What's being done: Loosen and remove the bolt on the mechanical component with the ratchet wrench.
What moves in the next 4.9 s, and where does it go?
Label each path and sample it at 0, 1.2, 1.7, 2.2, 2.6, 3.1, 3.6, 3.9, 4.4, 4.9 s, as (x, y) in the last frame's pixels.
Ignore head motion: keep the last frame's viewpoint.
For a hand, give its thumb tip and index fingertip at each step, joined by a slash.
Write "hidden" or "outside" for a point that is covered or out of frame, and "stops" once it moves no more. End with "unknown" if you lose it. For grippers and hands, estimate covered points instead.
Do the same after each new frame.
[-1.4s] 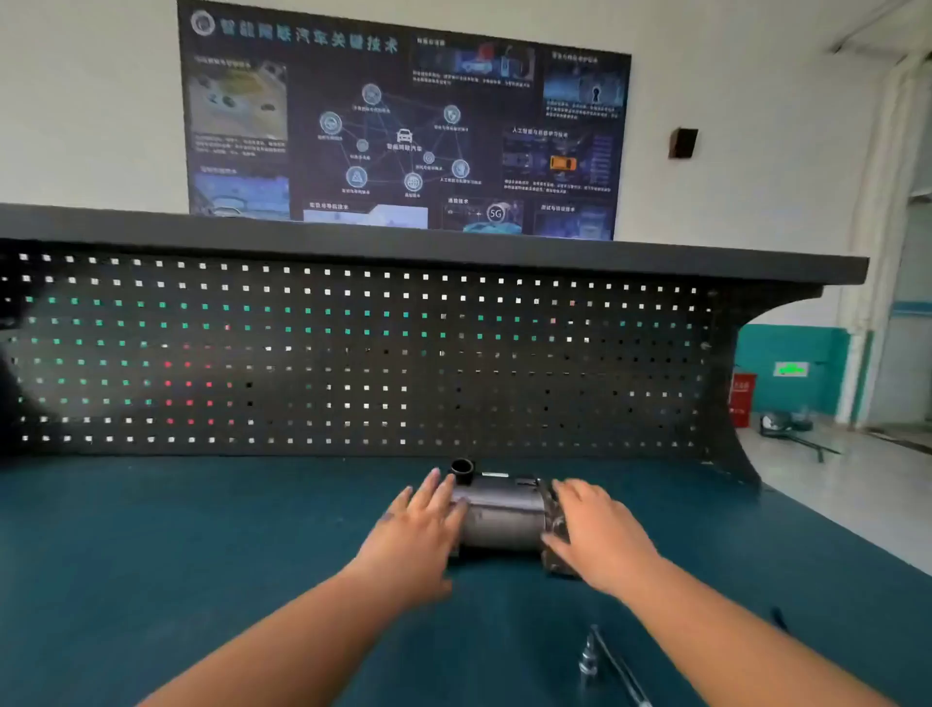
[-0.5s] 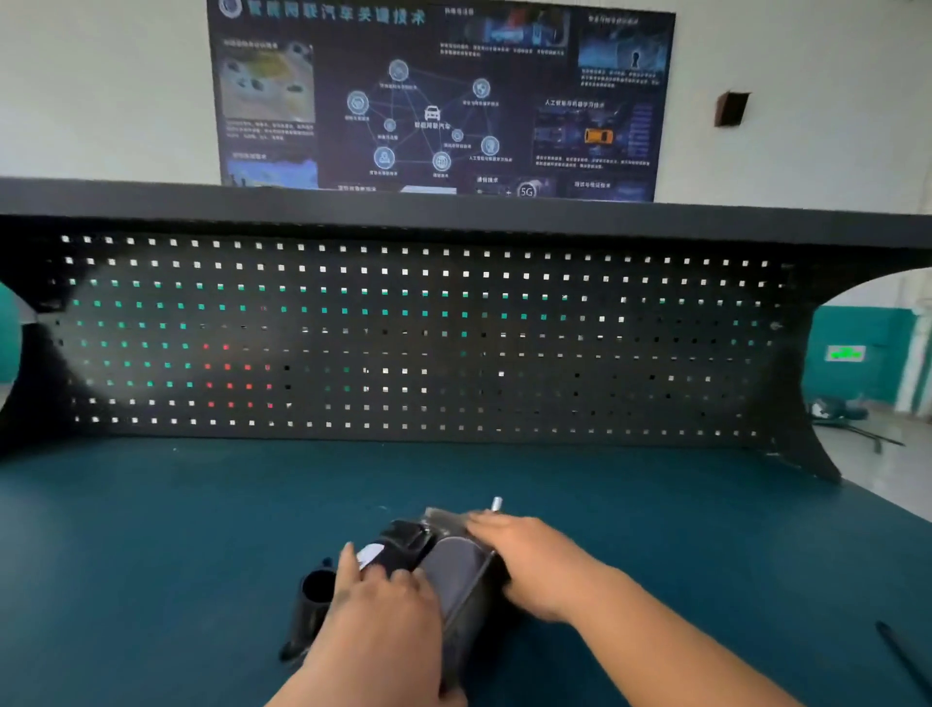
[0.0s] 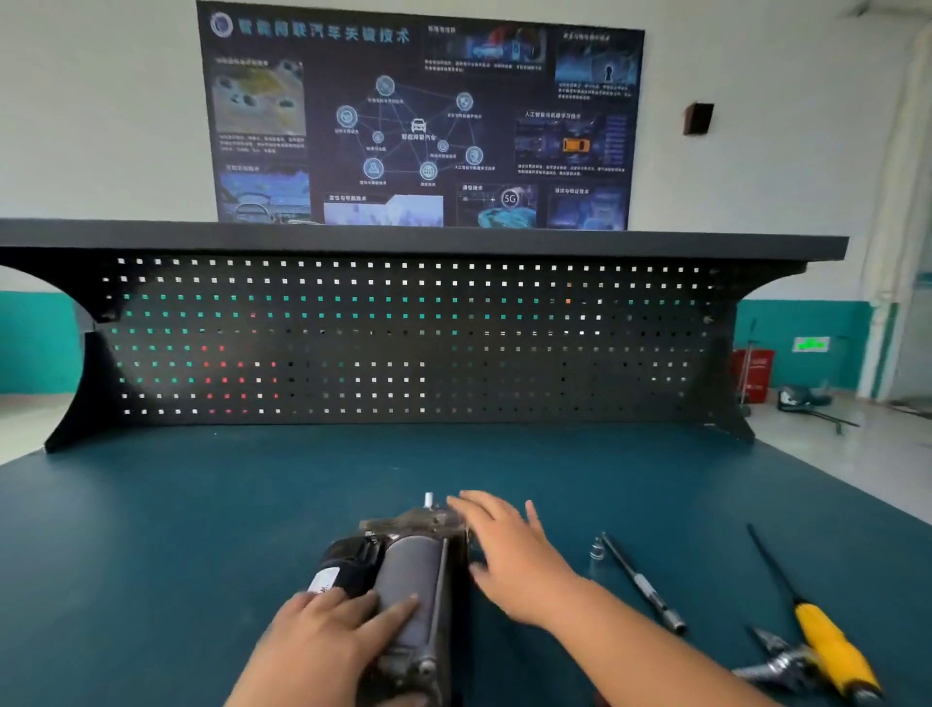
grey and black metal compressor unit: (393, 590) (413, 613) (413, 613) (413, 613) (413, 613) (413, 613) (413, 613) (413, 613) (413, 613) (416, 595)
red-handled ratchet wrench: (746, 675) (746, 675) (718, 687) outside outside outside outside outside (631, 698) (618, 706)
left hand: (418, 645)/(416, 633) (544, 658)/(486, 546) (681, 689)/(663, 653) outside (464, 693)/outside (498, 670)/(522, 698) (478, 654)/(510, 672) (485, 654)/(520, 665) (471, 656)/(493, 596) (487, 678)/(497, 644)
right hand: (473, 551)/(444, 488) (543, 680)/(532, 620) outside outside/(663, 701) outside outside outside/(536, 698) outside/(544, 701) (577, 669)/(550, 676) (620, 632)/(574, 629)

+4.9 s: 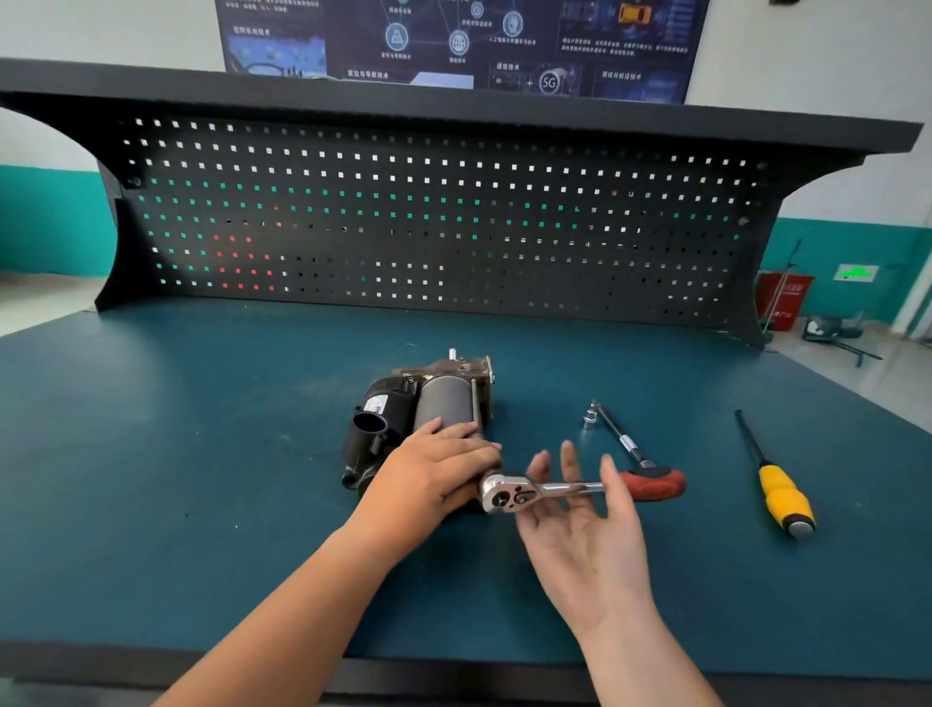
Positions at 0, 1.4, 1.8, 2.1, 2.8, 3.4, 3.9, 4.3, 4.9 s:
red-handled ratchet wrench: (585, 488) (599, 491) (601, 472) (601, 464) (596, 464) (566, 397) (472, 366) (590, 430) (524, 374)
left hand: (482, 478)/(493, 456) (465, 448)/(477, 426) (467, 447)/(477, 426) (469, 453)/(476, 426) (477, 475)/(495, 434) (481, 472)/(487, 445) (487, 455)/(493, 447) (481, 469)/(486, 444) (483, 468)/(489, 447)
right hand: (597, 448)/(558, 443) (591, 458)/(581, 488) (586, 440)/(577, 480) (592, 431)/(584, 461) (579, 434)/(566, 467) (557, 368)/(539, 429) (447, 360)/(452, 398) (584, 393)/(576, 429) (485, 360)/(504, 406)

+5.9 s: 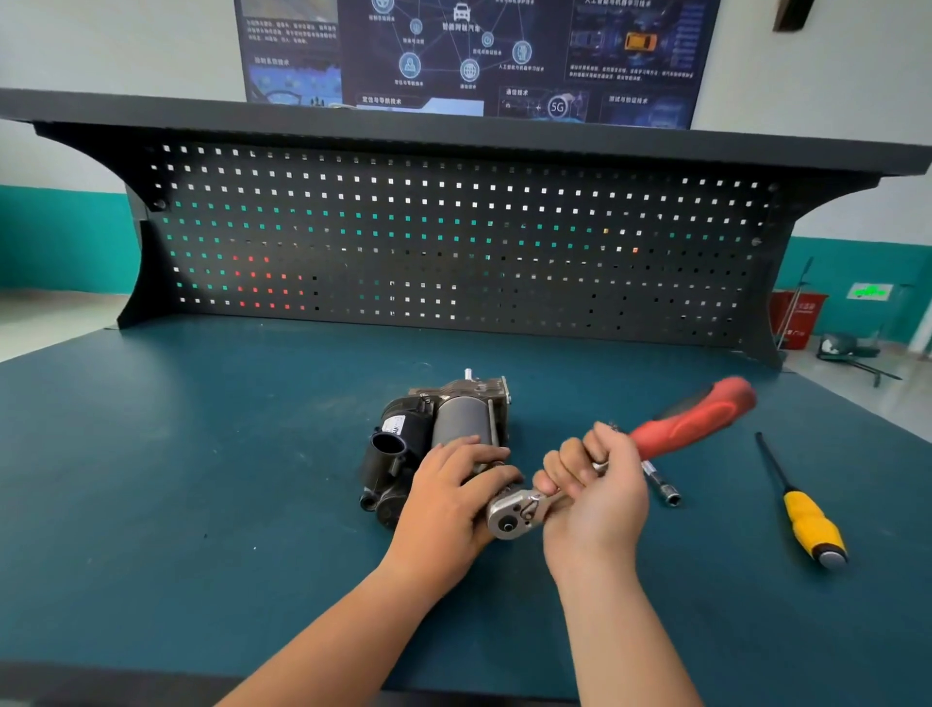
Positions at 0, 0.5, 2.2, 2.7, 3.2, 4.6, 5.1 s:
red-handled ratchet wrench: (615, 456) (505, 392) (618, 473) (562, 407) (547, 408) (622, 496) (494, 399)
left hand: (514, 493)/(513, 472) (510, 486)/(507, 472) (496, 498)/(506, 462) (503, 490)/(503, 464) (485, 505)/(494, 476) (507, 494)/(505, 482) (493, 495)/(491, 477)
right hand: (586, 427)/(601, 465) (462, 375)/(497, 412) (598, 432)/(596, 480) (518, 386)/(535, 427) (503, 382)/(514, 442) (615, 451)/(610, 492) (448, 392)/(482, 431)

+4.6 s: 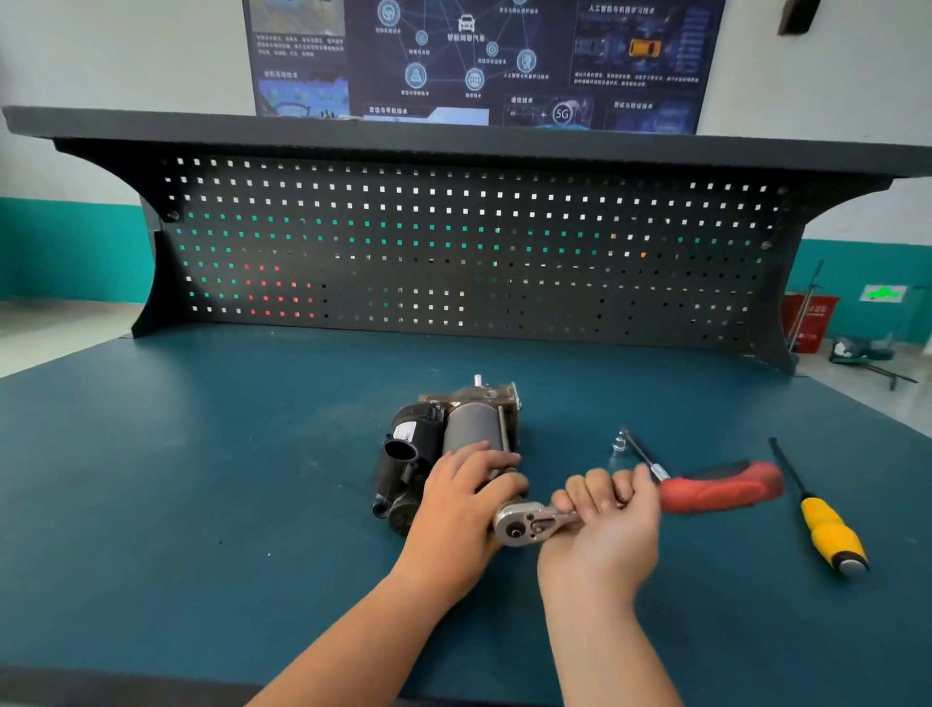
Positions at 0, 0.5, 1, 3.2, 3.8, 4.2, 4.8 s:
red-handled ratchet wrench: (636, 501) (508, 405) (618, 440) (572, 422) (612, 449) (518, 412) (578, 432)
right hand: (629, 456)/(625, 498) (461, 397)/(496, 436) (586, 404)/(595, 459) (531, 390)/(544, 451) (580, 418)/(582, 463) (484, 398)/(500, 443) (534, 402)/(540, 464)

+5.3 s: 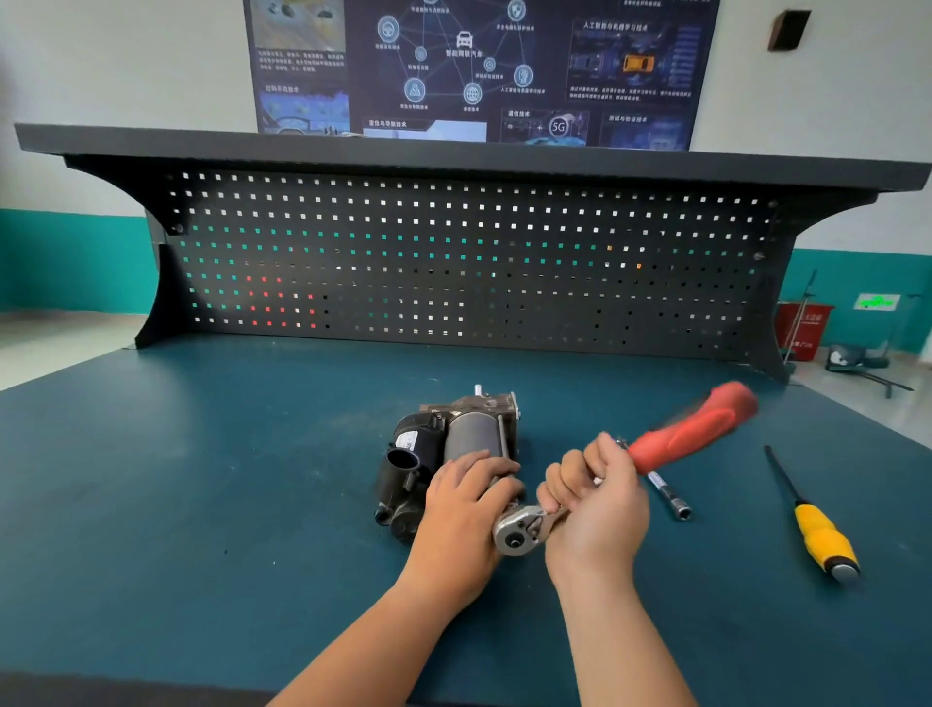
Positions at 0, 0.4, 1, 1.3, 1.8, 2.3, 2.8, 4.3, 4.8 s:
grey and black metal compressor unit: (453, 453) (450, 455) (466, 424) stops
red-handled ratchet wrench: (620, 466) (487, 419) (516, 424) (541, 424) (619, 460) (612, 437) (610, 401) (557, 381) (612, 420)
left hand: (514, 506)/(514, 491) (487, 533)/(493, 494) (497, 494)/(536, 532) (514, 500)/(530, 526) (519, 496)/(536, 524) (519, 473)/(522, 494) (536, 436)/(527, 466) (532, 442)/(545, 456) (536, 436)/(552, 454)
right hand: (590, 438)/(602, 483) (453, 417)/(483, 445) (478, 407)/(503, 448) (505, 402)/(526, 447) (597, 431)/(606, 474) (589, 408)/(594, 447) (589, 380)/(599, 405) (534, 380)/(530, 366) (606, 399)/(579, 420)

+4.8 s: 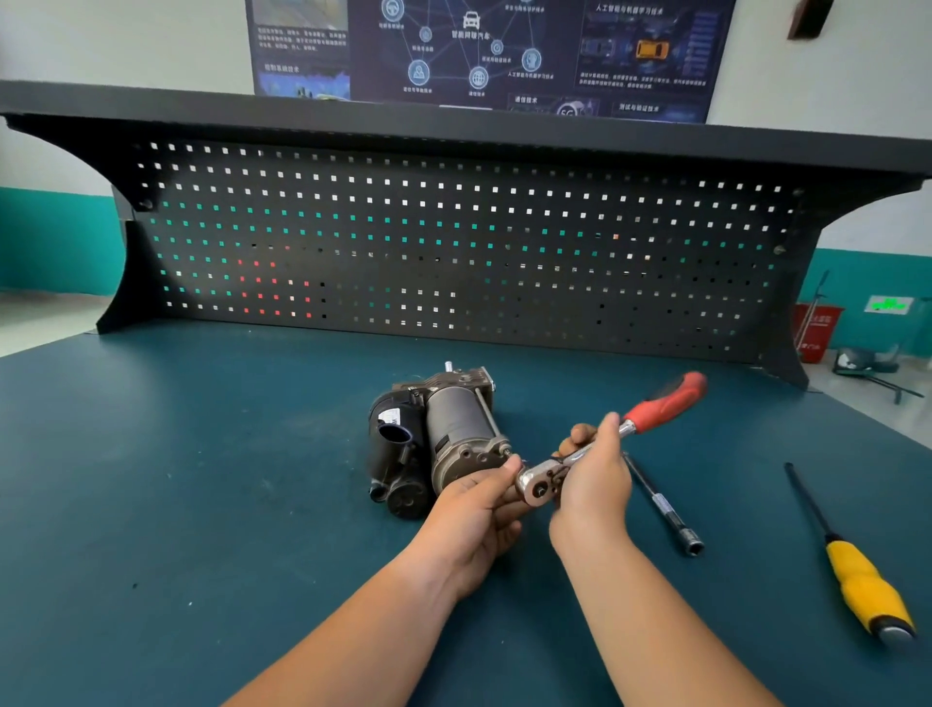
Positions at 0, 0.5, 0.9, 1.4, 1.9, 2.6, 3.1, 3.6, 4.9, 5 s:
red-handled ratchet wrench: (612, 436) (559, 390) (551, 387) (613, 433) (608, 403) (556, 393) (611, 407) (571, 392) (512, 396) (523, 394)
left hand: (520, 452)/(537, 477) (513, 463)/(530, 475) (517, 462)/(525, 476) (517, 452)/(528, 469) (512, 452)/(521, 471) (516, 447)/(530, 460) (519, 454)/(531, 473) (520, 453)/(527, 470) (518, 474)/(539, 474) (517, 474)/(533, 476)
right hand: (605, 409)/(572, 433) (522, 396)/(538, 365) (515, 394)/(504, 390) (584, 421)/(598, 449) (538, 410)/(601, 378) (504, 423)/(554, 346) (563, 406)/(560, 420) (519, 431)/(516, 397) (490, 435)/(476, 381) (496, 433)/(487, 384)

